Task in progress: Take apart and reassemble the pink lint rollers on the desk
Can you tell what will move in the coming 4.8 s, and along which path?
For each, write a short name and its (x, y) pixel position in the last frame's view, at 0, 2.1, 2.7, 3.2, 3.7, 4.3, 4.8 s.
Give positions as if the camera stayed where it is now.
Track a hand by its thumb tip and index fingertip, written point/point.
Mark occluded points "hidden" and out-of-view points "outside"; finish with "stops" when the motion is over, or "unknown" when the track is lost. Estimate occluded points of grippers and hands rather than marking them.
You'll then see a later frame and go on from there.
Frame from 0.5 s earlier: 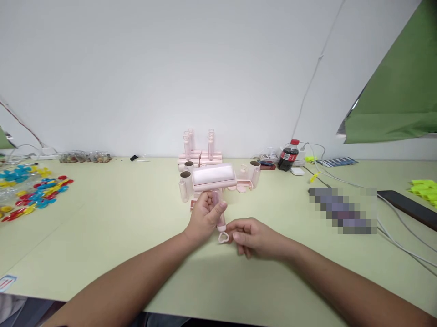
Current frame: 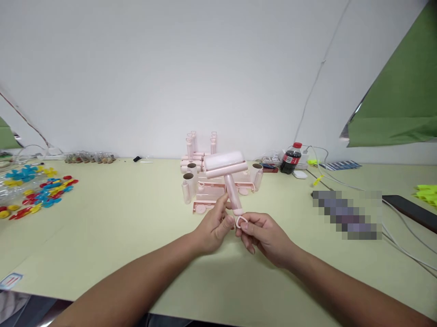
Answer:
pink lint roller: (227, 169) (238, 156) stops
white adhesive paper roll: (189, 184) (189, 184) (189, 184) (188, 182) (183, 173) (255, 205) (247, 213)
left hand: (234, 218)/(234, 195) (241, 236)/(245, 233) (215, 197)/(218, 197) (194, 181)/(180, 167) (191, 172)/(175, 159) (231, 226)/(225, 217) (231, 234)/(221, 218)
right hand: (239, 222)/(239, 234) (237, 144)/(238, 144) (229, 206)/(228, 213) (234, 228)/(231, 232) (236, 219)/(233, 221) (258, 197)/(250, 198) (246, 208)/(241, 208)

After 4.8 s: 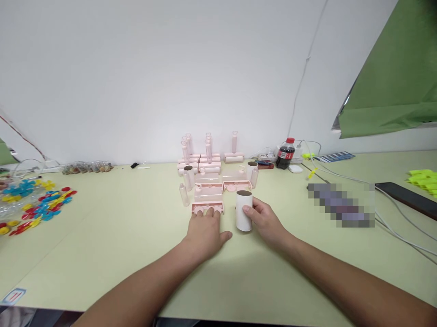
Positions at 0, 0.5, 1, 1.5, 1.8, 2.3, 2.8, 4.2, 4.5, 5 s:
round pink end cap: hidden hidden (226, 225) (226, 223) (220, 213) (227, 206) (230, 208) (244, 198) (248, 198) (251, 198)
left hand: (230, 233)/(220, 218) (223, 227)/(221, 221) (228, 231)/(222, 230) (230, 226)/(227, 222) (226, 213)/(225, 210) (228, 211)/(224, 207) (228, 212)/(228, 209) (225, 216)/(225, 221) (225, 211)/(223, 213) (212, 211)/(220, 207)
right hand: (242, 206)/(239, 207) (239, 208)/(239, 211) (239, 209)/(240, 213) (238, 211)/(238, 213) (237, 210)/(238, 212) (233, 223)/(229, 215) (233, 223)/(228, 215) (242, 202)/(242, 199) (245, 198)/(248, 202) (247, 198)/(246, 199)

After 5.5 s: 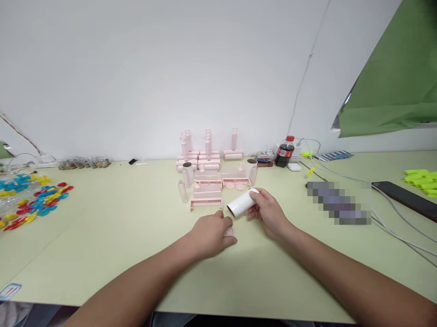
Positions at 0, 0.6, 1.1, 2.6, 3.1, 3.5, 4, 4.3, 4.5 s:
white adhesive paper roll: (242, 203) (243, 200) (241, 198) (243, 198) (241, 200) (241, 202) (239, 209) (235, 214) (235, 217)
round pink end cap: (229, 232) (223, 207) (222, 199) (228, 193) (227, 201) (227, 204) (228, 215) (226, 224) (226, 230)
pink roller head frame: (206, 203) hidden hidden (210, 203) (214, 206) (217, 219) (217, 211) (217, 207) (221, 210)
left hand: (234, 240)/(228, 232) (226, 206)/(215, 214) (224, 202)/(222, 197) (208, 213)/(205, 207) (219, 208)/(210, 217) (220, 224)/(209, 216) (216, 215)/(218, 205) (219, 212)/(220, 203) (223, 206)/(225, 201)
right hand: (249, 192)/(248, 192) (250, 191)/(250, 192) (251, 193)/(249, 194) (249, 194)/(247, 194) (248, 193)/(249, 195) (247, 194)/(248, 197) (244, 195)/(246, 202) (239, 199)/(240, 203) (239, 200)/(237, 202)

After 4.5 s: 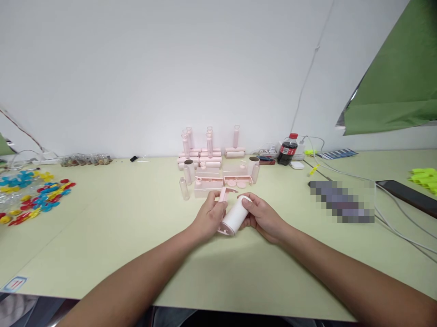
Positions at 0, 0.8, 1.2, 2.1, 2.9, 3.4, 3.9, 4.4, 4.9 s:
white adhesive paper roll: (236, 214) (241, 220) (237, 225) (237, 230) (237, 233) (236, 236) stops
pink roller head frame: (223, 208) (233, 210) (233, 215) (233, 214) (232, 217) (229, 220) (226, 223) stops
left hand: (225, 204)/(226, 198) (236, 217)/(233, 196) (241, 221)/(238, 195) (240, 213)/(242, 201) (238, 215)/(243, 207) (240, 218)/(242, 212) (244, 230)/(243, 211) (240, 221)/(241, 211) (240, 220)/(242, 211)
right hand: (240, 198)/(239, 200) (252, 197)/(229, 205) (244, 203)/(228, 211) (240, 202)/(224, 224) (241, 204)/(225, 226) (239, 208)/(223, 228) (238, 213)/(225, 237) stops

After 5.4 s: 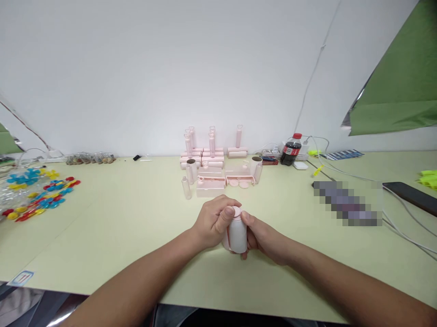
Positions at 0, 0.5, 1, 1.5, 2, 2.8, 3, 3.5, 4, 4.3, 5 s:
white adhesive paper roll: (238, 234) (238, 235) (237, 234) (249, 204) (255, 199) (251, 205) (248, 207) (247, 211) (256, 199) (280, 206) (297, 208)
pink roller head frame: (227, 231) (227, 231) (227, 231) (238, 205) (244, 200) (241, 206) (239, 208) (238, 213) (245, 207) (265, 211) (281, 211)
clear pink handle tube: (186, 188) (186, 188) (186, 188) (186, 188) (190, 184) (225, 209) (223, 210) (223, 214) (231, 209) (239, 214) (252, 206)
pink heart-loop handle cap: (201, 183) (201, 183) (201, 183) (201, 183) (201, 183) (201, 183) (201, 183) (201, 183) (201, 183) (201, 183) (227, 202)
left hand: (233, 208)/(243, 210) (234, 208)/(243, 211) (234, 206)/(240, 210) (184, 177)/(177, 165) (195, 186)/(191, 188) (231, 214)/(231, 204) (229, 215)/(231, 206) (229, 218)/(230, 211) (242, 215)/(235, 205) (221, 190)/(221, 189) (228, 194)/(223, 198)
right hand: (241, 210)/(230, 239) (241, 210)/(232, 243) (240, 215)/(233, 241) (238, 210)/(239, 207) (246, 202)/(244, 197) (242, 209)/(240, 197) (240, 210)/(238, 200) (238, 213)/(237, 204) (250, 212)/(239, 222) (238, 214)/(233, 214) (247, 204)/(241, 200)

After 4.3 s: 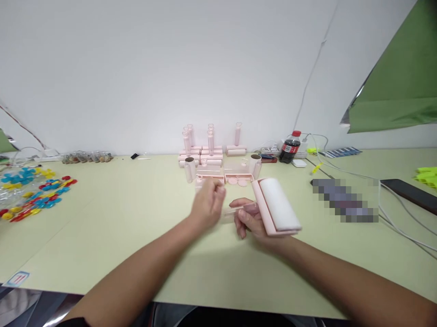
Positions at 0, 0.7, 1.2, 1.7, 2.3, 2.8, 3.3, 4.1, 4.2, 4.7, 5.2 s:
white adhesive paper roll: (279, 203) (297, 206) (296, 207) (301, 210) (300, 210) (288, 193) (239, 185) (228, 195) (228, 195) (230, 194) (233, 189)
pink roller head frame: (265, 209) (281, 209) (280, 210) (284, 213) (283, 213) (276, 202) (244, 194) (234, 204) (234, 204) (234, 202) (239, 196)
clear pink handle tube: (239, 213) (251, 204) (250, 208) (254, 211) (254, 210) (253, 214) (253, 222) (249, 229) (249, 229) (250, 227) (251, 224)
pink heart-loop handle cap: (199, 182) (226, 201) (227, 208) (230, 214) (230, 209) (240, 223) (265, 247) (265, 254) (266, 254) (266, 253) (264, 250)
translucent pink roller cover: (200, 190) (200, 190) (200, 190) (200, 190) (200, 190) (212, 189) (215, 177) (223, 181) (223, 181) (225, 184) (232, 187)
left hand: (220, 188)/(221, 188) (227, 193)/(222, 196) (231, 203)/(224, 216) (234, 207)/(228, 222) (233, 205)/(227, 218) (208, 191)/(209, 180) (205, 179)/(205, 178) (214, 184)/(215, 180) (214, 184)/(215, 180) (217, 187)/(218, 184) (231, 203)/(226, 186)
right hand: (237, 212)/(232, 212) (247, 202)/(241, 198) (244, 207)/(239, 202) (248, 212)/(240, 209) (247, 210)/(240, 206) (246, 203)/(248, 211) (244, 206)/(241, 209) (236, 214)/(237, 218) (237, 213)/(236, 218) (237, 212)/(235, 216) (240, 205)/(236, 210)

